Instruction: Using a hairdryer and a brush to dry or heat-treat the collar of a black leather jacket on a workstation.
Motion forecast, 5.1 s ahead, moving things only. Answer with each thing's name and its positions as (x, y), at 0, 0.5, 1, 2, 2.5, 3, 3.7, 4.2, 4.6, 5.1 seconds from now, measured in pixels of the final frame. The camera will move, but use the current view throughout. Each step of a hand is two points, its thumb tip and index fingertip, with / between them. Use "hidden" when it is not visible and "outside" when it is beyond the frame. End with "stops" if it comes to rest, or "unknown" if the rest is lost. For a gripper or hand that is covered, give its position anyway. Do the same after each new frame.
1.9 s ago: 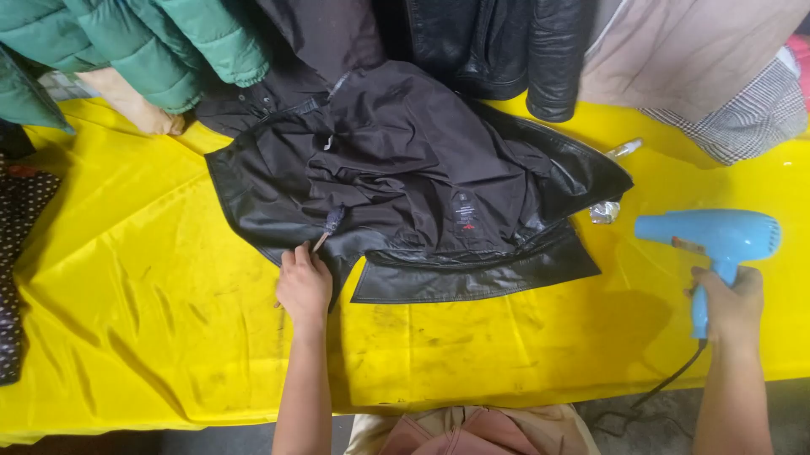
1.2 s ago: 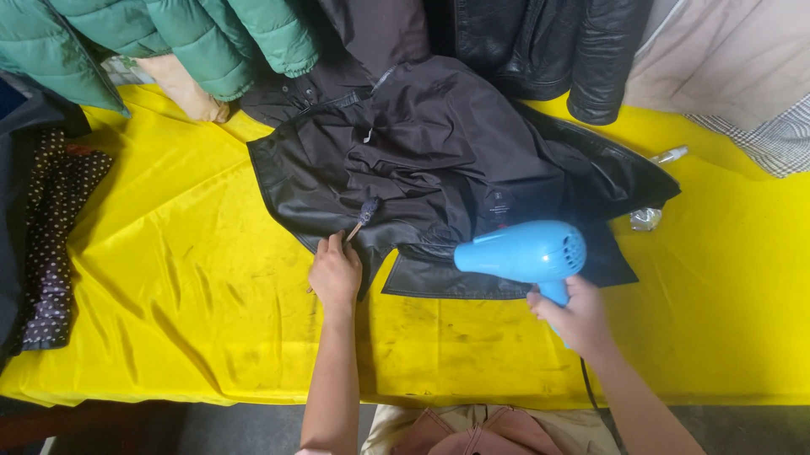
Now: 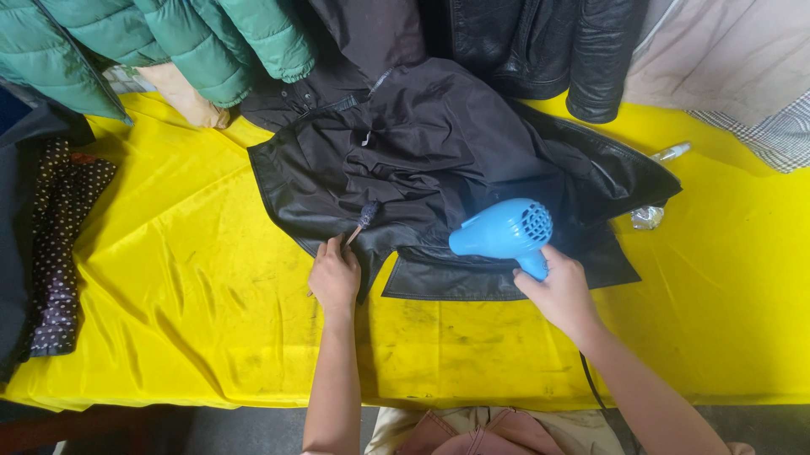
blue hair dryer: (510, 234) (507, 241) (496, 257) (452, 236) (457, 245) (453, 246) (493, 239) (455, 248) (489, 251) (496, 257)
right hand: (511, 276)/(524, 253) (512, 284)/(527, 255) (505, 298)/(519, 265) (459, 273)/(476, 246) (469, 282)/(482, 253) (464, 282)/(480, 254) (500, 282)/(515, 252) (465, 286)/(479, 259) (497, 293)/(513, 263) (503, 297)/(521, 264)

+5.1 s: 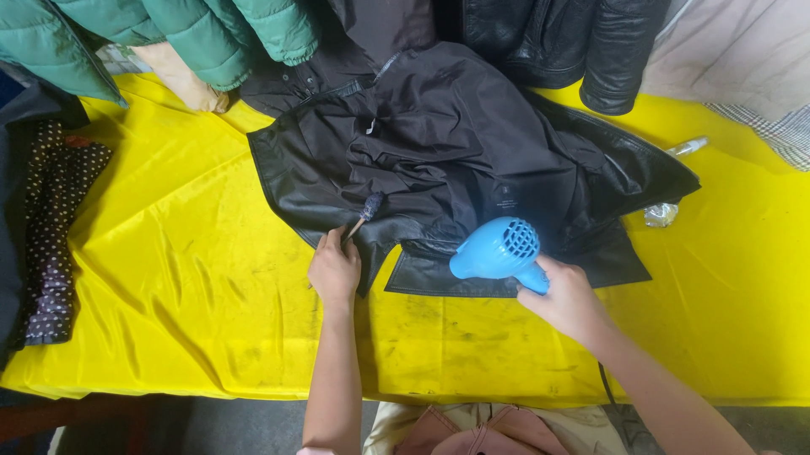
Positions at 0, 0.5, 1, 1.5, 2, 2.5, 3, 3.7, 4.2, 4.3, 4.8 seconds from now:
blue hair dryer: (502, 253) (503, 254) (484, 256) (478, 258) (506, 256) (487, 240) (501, 230) (471, 228) (489, 231) (469, 233) (438, 238)
right hand: (509, 295)/(528, 261) (513, 296)/(530, 263) (490, 294)/(509, 263) (485, 300)/(502, 266) (513, 299)/(534, 265) (494, 278)/(515, 248) (508, 272)/(528, 243) (480, 265)/(497, 237) (498, 272)/(515, 244) (481, 271)/(495, 246) (449, 277)/(467, 247)

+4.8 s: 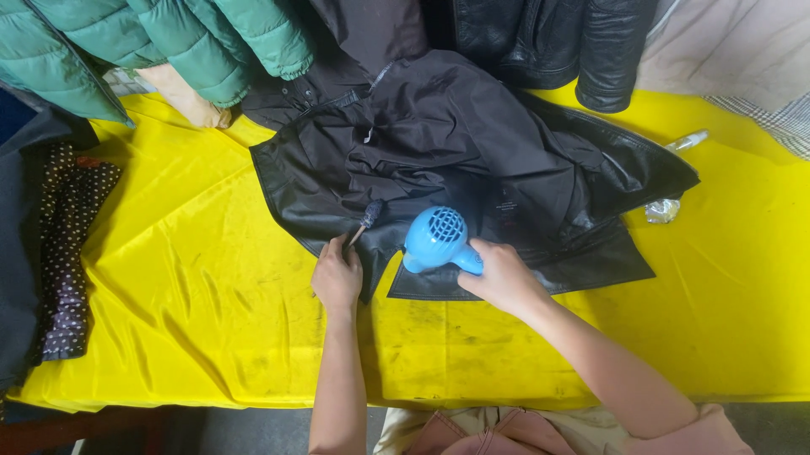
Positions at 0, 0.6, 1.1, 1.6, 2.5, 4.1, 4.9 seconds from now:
blue hair dryer: (438, 241) (519, 249) (445, 225) (436, 254) (469, 224) (676, 233) (676, 233)
wooden-handled dauber brush: (362, 227) (362, 229) (362, 228) (363, 227) (363, 229) (322, 257) (322, 257)
black leather jacket: (457, 173) (457, 173) (457, 173) (457, 173) (457, 173) (445, 164) (432, 165)
left hand: (348, 251)/(346, 238) (349, 251)/(347, 239) (348, 250)/(348, 239) (349, 250)/(347, 238) (349, 251)/(348, 238) (423, 263)/(417, 258) (405, 245)/(402, 227)
right hand: (450, 280)/(467, 249) (527, 292)/(544, 260) (455, 265)/(473, 238) (450, 292)/(467, 261) (481, 265)/(497, 237) unknown

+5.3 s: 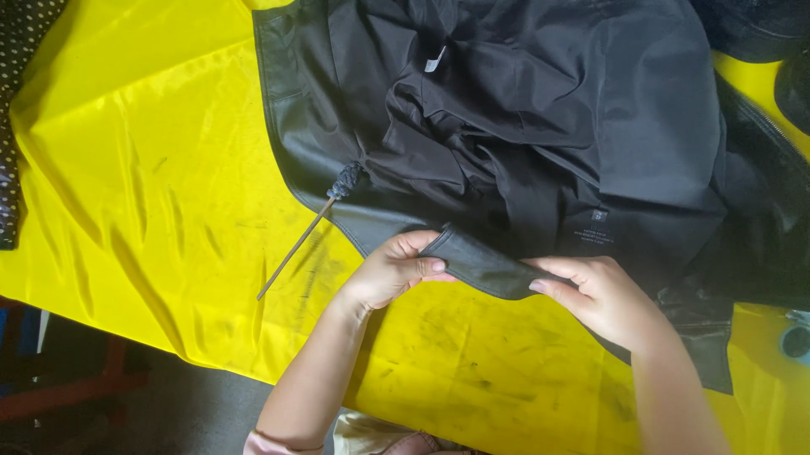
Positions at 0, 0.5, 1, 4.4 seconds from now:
wooden-handled dauber brush: (315, 222) (315, 222) (315, 222) (240, 169)
black leather jacket: (519, 164) (513, 156) (511, 160) (536, 163)
left hand: (448, 267)/(462, 239) (441, 267)/(462, 247) (406, 323)/(420, 316) (250, 216)/(258, 197)
right hand: (537, 287)/(525, 267) (485, 274)/(489, 257) (485, 311)/(474, 289) (710, 433)/(686, 395)

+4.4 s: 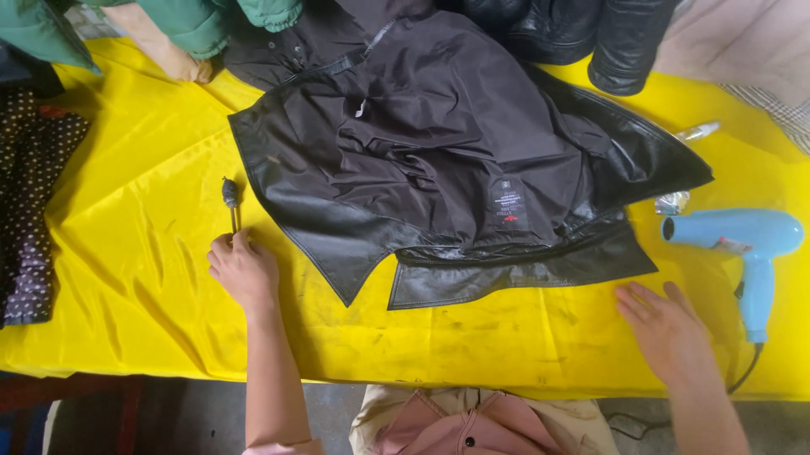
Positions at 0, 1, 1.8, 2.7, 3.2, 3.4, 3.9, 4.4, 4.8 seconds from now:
blue hair dryer: (747, 240) (747, 240) (747, 240) (747, 240) (747, 240) (744, 243) (779, 263) (597, 254) (583, 244)
wooden-handled dauber brush: (233, 215) (208, 197) (305, 221) (407, 218) (305, 284) (305, 290) stops
black leather jacket: (452, 162) (449, 154) (461, 152) (478, 162) (470, 169) stops
left hand: (246, 247)/(250, 233) (231, 238)/(207, 211) (299, 261)/(290, 259) (374, 219)/(378, 200) (270, 302)/(271, 284) (272, 306)/(273, 287) stops
right hand: (645, 325)/(621, 305) (568, 185)/(632, 135) (595, 97)/(628, 17) (491, 304)/(493, 244) unknown

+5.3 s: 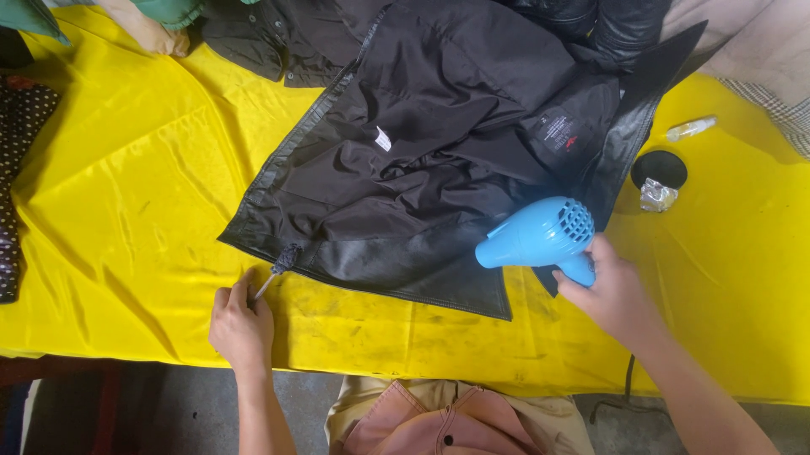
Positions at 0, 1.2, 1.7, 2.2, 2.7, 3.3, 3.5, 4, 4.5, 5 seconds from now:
blue hair dryer: (547, 236) (529, 217) (518, 273) (560, 293) (556, 295) (478, 275) (458, 274) (497, 251) (541, 224) (449, 233)
right hand: (553, 284)/(573, 255) (531, 261)/(555, 238) (535, 313)/(550, 288) (576, 330)/(598, 316) (573, 331)/(593, 318) (503, 314)/(512, 281) (482, 314)/(491, 275) (510, 292)/(528, 255) (544, 267)/(569, 236) (465, 274)/(483, 241)

